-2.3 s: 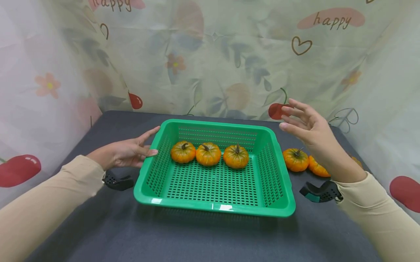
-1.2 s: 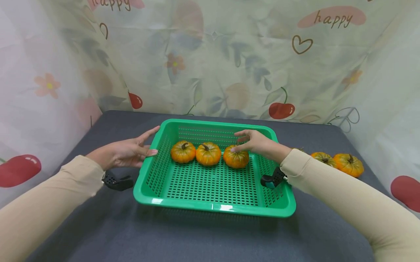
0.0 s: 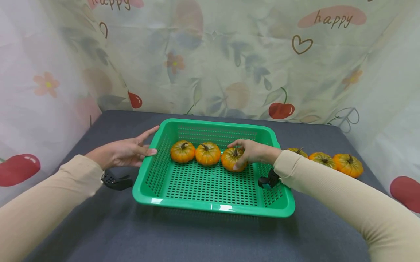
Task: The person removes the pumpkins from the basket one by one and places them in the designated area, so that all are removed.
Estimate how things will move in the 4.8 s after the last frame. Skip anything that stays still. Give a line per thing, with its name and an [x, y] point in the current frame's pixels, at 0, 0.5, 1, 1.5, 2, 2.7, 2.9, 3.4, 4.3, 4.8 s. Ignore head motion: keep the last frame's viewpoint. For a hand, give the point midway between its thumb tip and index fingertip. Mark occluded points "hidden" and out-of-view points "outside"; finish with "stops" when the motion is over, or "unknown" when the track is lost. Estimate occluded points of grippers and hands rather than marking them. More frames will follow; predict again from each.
small orange pumpkin: [234, 159] [234, 159] [235, 149] [244, 135] [268, 135] [308, 141] [313, 148] [313, 171] [304, 184] [303, 183]
right hand: [230, 157] [231, 156] [231, 146] [241, 132] [264, 130] [302, 135] [306, 142] [305, 164] [297, 176] [296, 176]

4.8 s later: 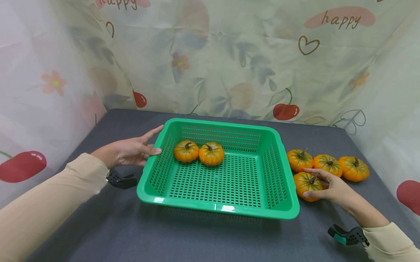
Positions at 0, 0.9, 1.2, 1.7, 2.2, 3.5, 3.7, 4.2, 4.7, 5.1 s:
right hand: [300, 178] [300, 178] [301, 178] [302, 178] [311, 174] [295, 117] [279, 112] [235, 121] [213, 139] [209, 146]

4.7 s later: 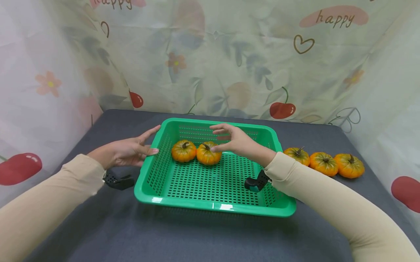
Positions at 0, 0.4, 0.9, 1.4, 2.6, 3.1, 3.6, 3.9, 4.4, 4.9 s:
small orange pumpkin: [209, 153] [209, 153] [208, 155] [208, 155] [217, 143] [234, 137] [252, 134] [267, 134] [293, 137] [317, 150]
right hand: [211, 138] [207, 146] [204, 152] [204, 154] [214, 142] [230, 135] [247, 132] [260, 130] [286, 134] [309, 145]

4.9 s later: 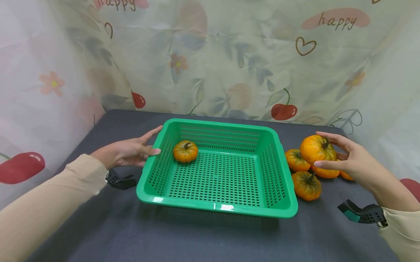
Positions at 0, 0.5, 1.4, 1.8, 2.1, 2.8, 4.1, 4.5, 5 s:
small orange pumpkin: [318, 151] [330, 166] [337, 189] stops
right hand: [310, 146] [323, 160] [328, 180] [326, 181] [326, 181] [325, 181] [335, 169] [329, 152] [296, 134]

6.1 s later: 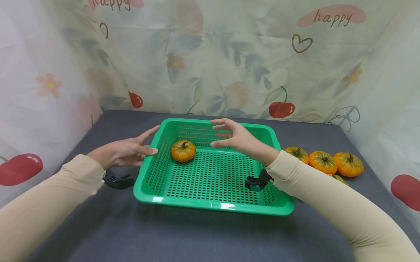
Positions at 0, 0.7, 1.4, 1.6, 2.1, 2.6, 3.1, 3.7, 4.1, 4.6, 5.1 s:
small orange pumpkin: [183, 151] [183, 151] [183, 151] [183, 151] [184, 151] [188, 146] [202, 142] [226, 132] [246, 132] [277, 131] [301, 136]
right hand: [211, 132] [191, 148] [184, 150] [184, 150] [185, 150] [190, 146] [203, 142] [226, 133] [245, 132] [274, 130] [299, 134]

